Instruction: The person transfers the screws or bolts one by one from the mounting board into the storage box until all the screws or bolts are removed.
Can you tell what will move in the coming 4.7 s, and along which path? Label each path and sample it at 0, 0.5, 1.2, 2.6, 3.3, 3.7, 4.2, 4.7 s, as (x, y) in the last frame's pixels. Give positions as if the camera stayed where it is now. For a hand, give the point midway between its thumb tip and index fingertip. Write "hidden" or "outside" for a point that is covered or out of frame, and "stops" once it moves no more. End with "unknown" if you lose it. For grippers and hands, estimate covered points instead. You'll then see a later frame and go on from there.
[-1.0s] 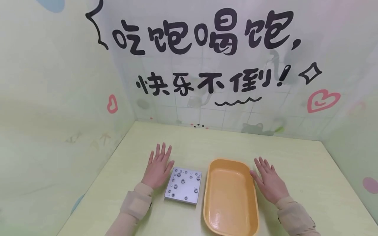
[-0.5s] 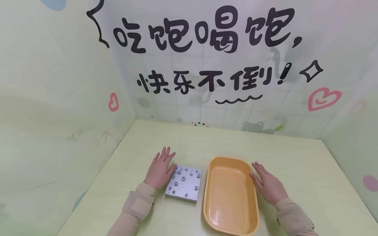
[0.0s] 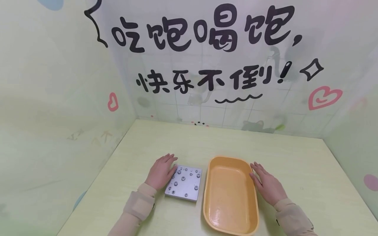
small metal screw: (177, 168) (177, 168) (177, 167) (177, 167) (179, 165) (187, 163) (202, 163) (218, 166)
left hand: (172, 162) (172, 166) (172, 167) (171, 166) (174, 162) (182, 160) (197, 158) (213, 162)

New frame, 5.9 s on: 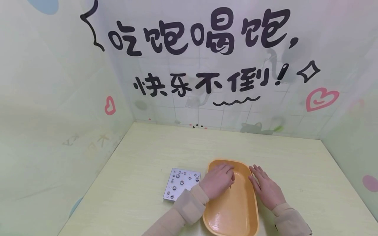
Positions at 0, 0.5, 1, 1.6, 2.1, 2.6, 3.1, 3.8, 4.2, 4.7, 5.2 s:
small metal screw: (230, 186) (223, 188) stops
left hand: (228, 179) (227, 179) (224, 176) (213, 166) (200, 161) (186, 162) (180, 167) (179, 172) stops

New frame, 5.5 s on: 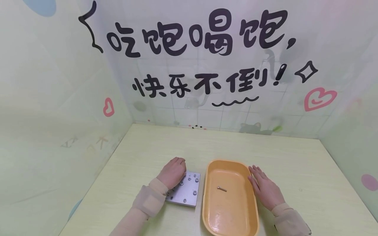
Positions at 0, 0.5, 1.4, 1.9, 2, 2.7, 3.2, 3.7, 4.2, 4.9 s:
small metal screw: (185, 172) (185, 171) (199, 167) (215, 169) (218, 170) (234, 181) (236, 185) (233, 195) stops
left hand: (180, 171) (180, 169) (194, 166) (210, 168) (213, 169) (229, 175) (232, 177) (233, 179) (231, 181) (209, 164)

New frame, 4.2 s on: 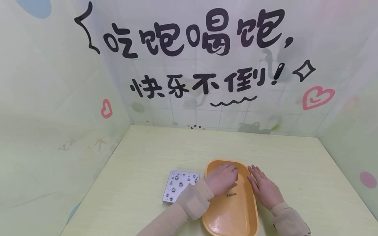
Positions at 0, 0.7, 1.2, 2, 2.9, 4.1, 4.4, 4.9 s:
small metal screw: (194, 176) (194, 176) (194, 176) (194, 176) (195, 174) (195, 174) (196, 172) (203, 169)
left hand: (230, 181) (208, 164) (194, 162) (189, 171) (189, 175) (190, 172) (191, 170) (197, 166)

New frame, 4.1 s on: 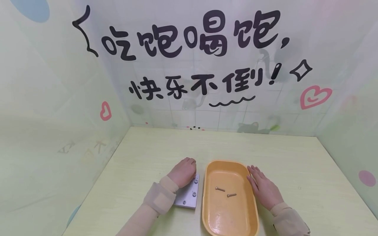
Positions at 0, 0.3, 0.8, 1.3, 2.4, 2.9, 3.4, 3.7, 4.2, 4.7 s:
small metal screw: (194, 174) (196, 172) (202, 169) (211, 168) (235, 169) (237, 175) (224, 190) stops
left hand: (189, 172) (191, 171) (196, 167) (207, 164) (230, 164) (232, 170) (232, 173) (230, 174) (224, 169) (211, 164)

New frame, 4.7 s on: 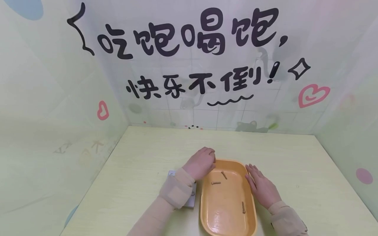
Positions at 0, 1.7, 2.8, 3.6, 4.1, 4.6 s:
small metal screw: hidden (187, 178) (187, 178) (187, 177) (190, 173) (198, 171)
left hand: (209, 164) (183, 178) (181, 179) (182, 174) (186, 169) (193, 166)

